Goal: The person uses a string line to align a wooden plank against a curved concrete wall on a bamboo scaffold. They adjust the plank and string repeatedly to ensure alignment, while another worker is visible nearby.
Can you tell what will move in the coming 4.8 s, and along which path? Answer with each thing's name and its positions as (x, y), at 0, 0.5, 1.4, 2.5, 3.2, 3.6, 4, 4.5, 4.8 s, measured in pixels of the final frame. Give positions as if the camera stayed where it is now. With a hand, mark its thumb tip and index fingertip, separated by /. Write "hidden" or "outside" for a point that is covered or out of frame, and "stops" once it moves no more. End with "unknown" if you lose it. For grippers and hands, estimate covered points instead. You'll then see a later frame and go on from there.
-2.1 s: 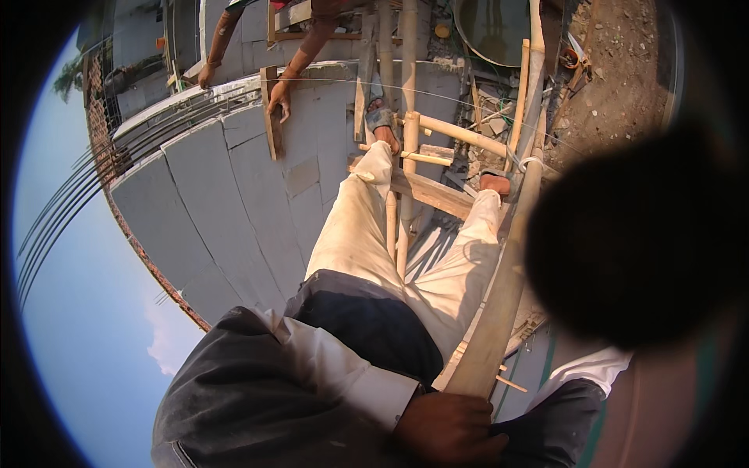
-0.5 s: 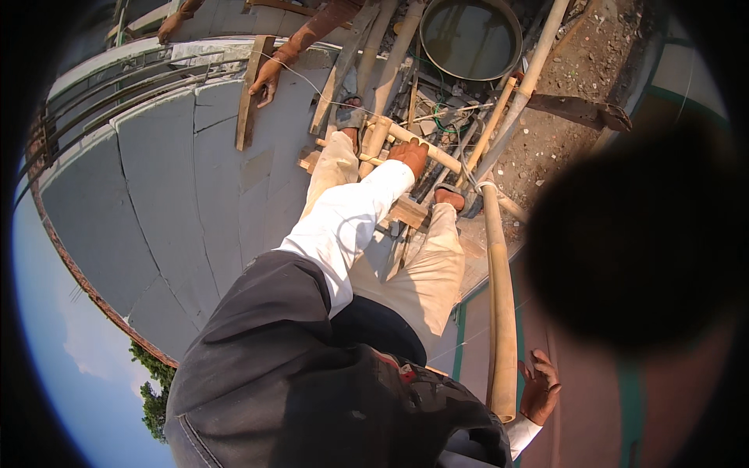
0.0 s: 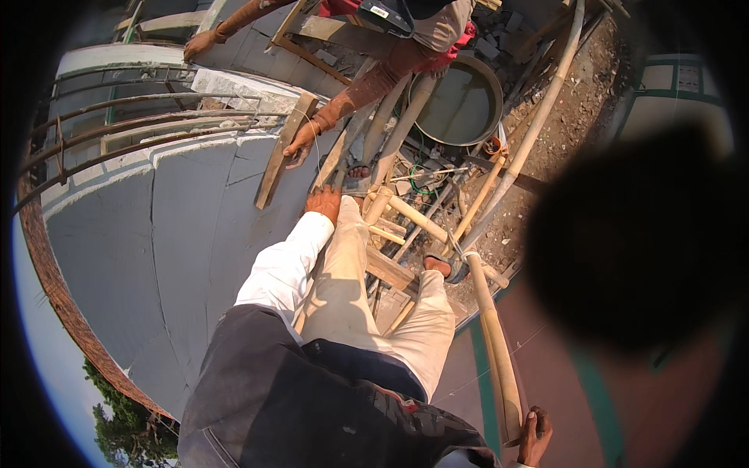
thin white string line: (318, 158) (318, 179) (284, 181) (273, 204) (277, 200) (282, 198) (277, 201) (268, 202) (264, 195)
left hand: (331, 201)/(333, 193) (315, 211)/(313, 196) (274, 202)/(275, 208) (262, 192)/(276, 194) (259, 196)/(275, 196) (269, 193)/(278, 196) (279, 197)/(281, 198) (277, 198)/(278, 200) (268, 188)/(278, 194)
right hand: (532, 413)/(531, 412) (478, 277)/(480, 270) (274, 190)/(270, 180) (449, 316)/(450, 323) (487, 342)/(482, 348) (513, 381)/(507, 387) (508, 384)/(504, 390) (510, 374)/(509, 377) (511, 369)/(512, 377)

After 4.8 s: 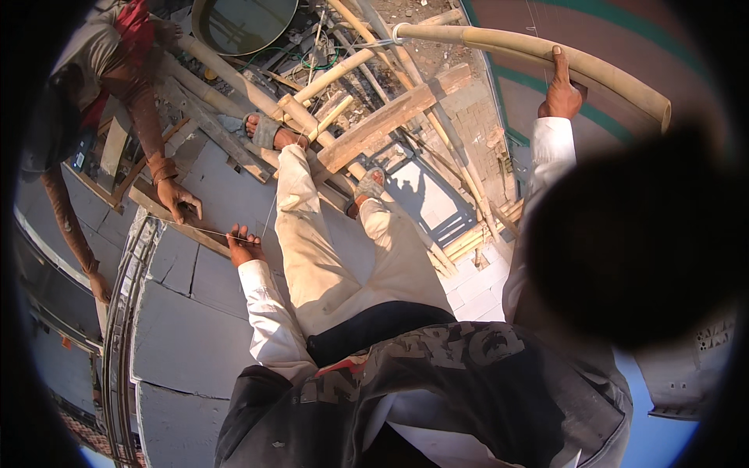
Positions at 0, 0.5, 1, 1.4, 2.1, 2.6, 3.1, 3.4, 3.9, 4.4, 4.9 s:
short wooden plank: (180, 220) (182, 228) (187, 204) (188, 205) (189, 200) (190, 204) (192, 206) (188, 210) (190, 206) (193, 203) (194, 192)
thin white string line: (239, 238) (239, 241) (216, 225) (214, 227) (220, 231) (220, 231) (232, 234) (249, 243) (249, 240) (245, 230) (230, 212)
left hand: (226, 235)/(236, 226) (242, 234)/(240, 229) (228, 239)/(232, 220) (231, 243)/(233, 229) (235, 242)/(238, 231) (237, 242)/(238, 231) (236, 243)/(241, 224) (233, 251)/(235, 235) (234, 249)/(235, 235) (236, 243)/(236, 229) (234, 227)/(238, 216)
right hand: (558, 53)/(569, 61) (403, 95)/(392, 92) (210, 236)/(200, 232) (203, 236)/(195, 227) (196, 242)/(189, 224) (209, 252)/(201, 235) (191, 228)/(201, 221) (229, 169)/(233, 164) (237, 159)/(244, 156) (184, 224)/(187, 222) (211, 252)/(210, 239)

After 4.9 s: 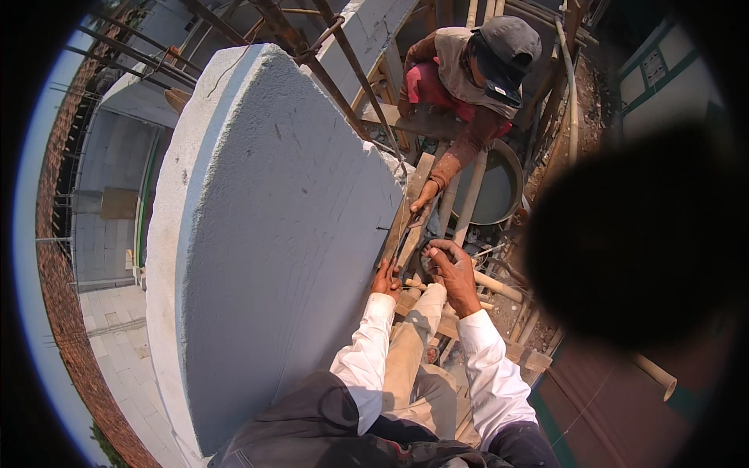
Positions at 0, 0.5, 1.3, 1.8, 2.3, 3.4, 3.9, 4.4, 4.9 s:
right hand: (433, 248)/(430, 244) (443, 217)/(442, 207) outside outside (263, 13)/outside (260, 2)/outside (263, 8)/outside outside (246, 19)/outside

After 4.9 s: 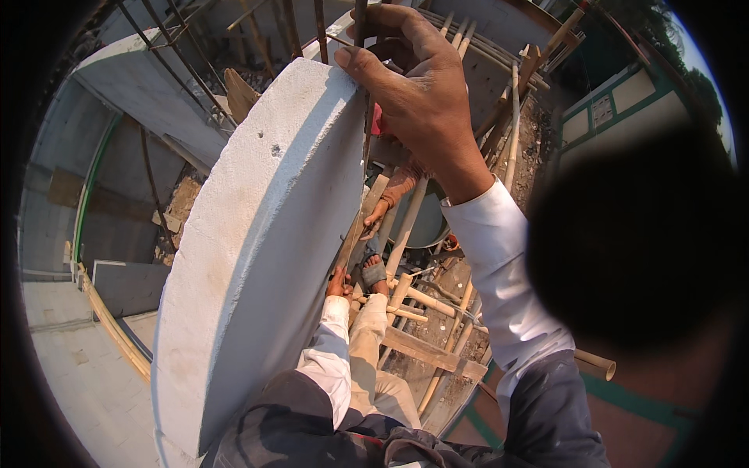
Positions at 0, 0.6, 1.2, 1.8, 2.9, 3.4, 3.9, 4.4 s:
short wooden plank: (360, 225) (352, 228) (340, 240) (333, 246) (334, 243) (329, 265) (334, 254) (339, 247)
thin white string line: hidden (341, 273) (332, 285) stops
left hand: (336, 266)/(340, 266) (331, 267)/(333, 266) (326, 268)/(330, 267) (321, 272)/(329, 270) (321, 274)/(326, 270) (322, 274)/(330, 273) stops
right hand: (350, 52)/(363, 25) (461, 176)/(456, 165) (386, 336)/(388, 331) unknown

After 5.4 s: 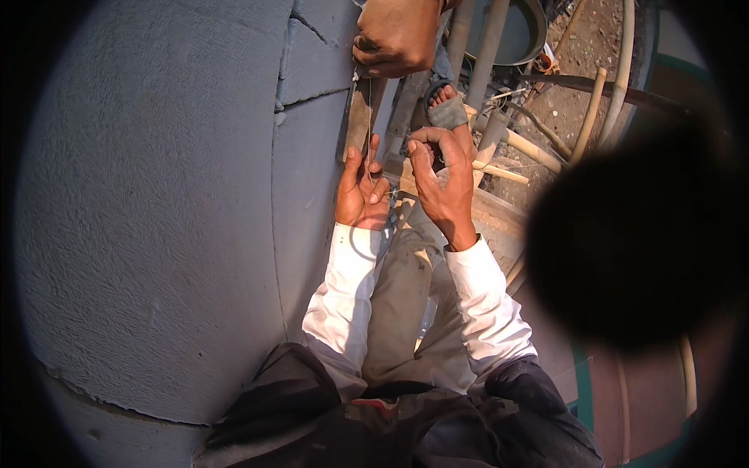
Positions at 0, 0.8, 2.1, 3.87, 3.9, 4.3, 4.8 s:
short wooden plank: (364, 99) (366, 77) (366, 85) (367, 78) (367, 78) (389, 82) (389, 82)
thin white string line: (369, 170) (369, 82) (371, 91) (390, 177) (391, 179) (439, 200) (453, 195)
left hand: (349, 150)/(360, 139) (346, 152)/(370, 142) (346, 154)/(365, 138) (341, 155)/(355, 136) (341, 155)/(356, 136) (359, 150)/(365, 143) (378, 143)/(384, 144)
right hand: (418, 144)/(421, 137) (360, 112)/(363, 102) (361, 123)/(358, 109) (423, 160)/(424, 152) (430, 165)/(431, 158) (450, 194)/(449, 190) (450, 199)/(448, 196)

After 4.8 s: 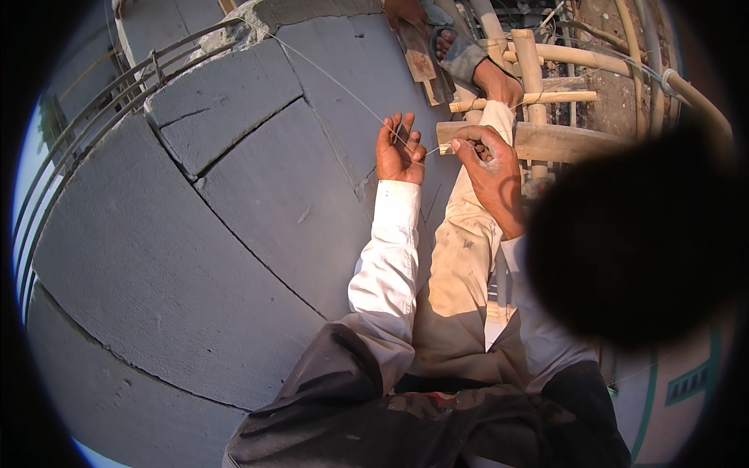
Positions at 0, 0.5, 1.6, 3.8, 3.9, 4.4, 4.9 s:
thin white string line: (404, 143) (378, 161) hidden hidden hidden hidden hidden
left hand: (385, 120)/(397, 117) (424, 154)/(418, 142) (187, 413)/(144, 396) (141, 393)/(119, 392) (140, 391)/(119, 390) (143, 398)/(119, 394) (148, 392)/(122, 398)
right hand: (460, 144)/(458, 141) (350, 146)/(352, 142) (605, 279)/(605, 272) (599, 357)/(603, 344) (599, 360)/(604, 345) (576, 368)/(583, 356) (588, 389)/(593, 377)

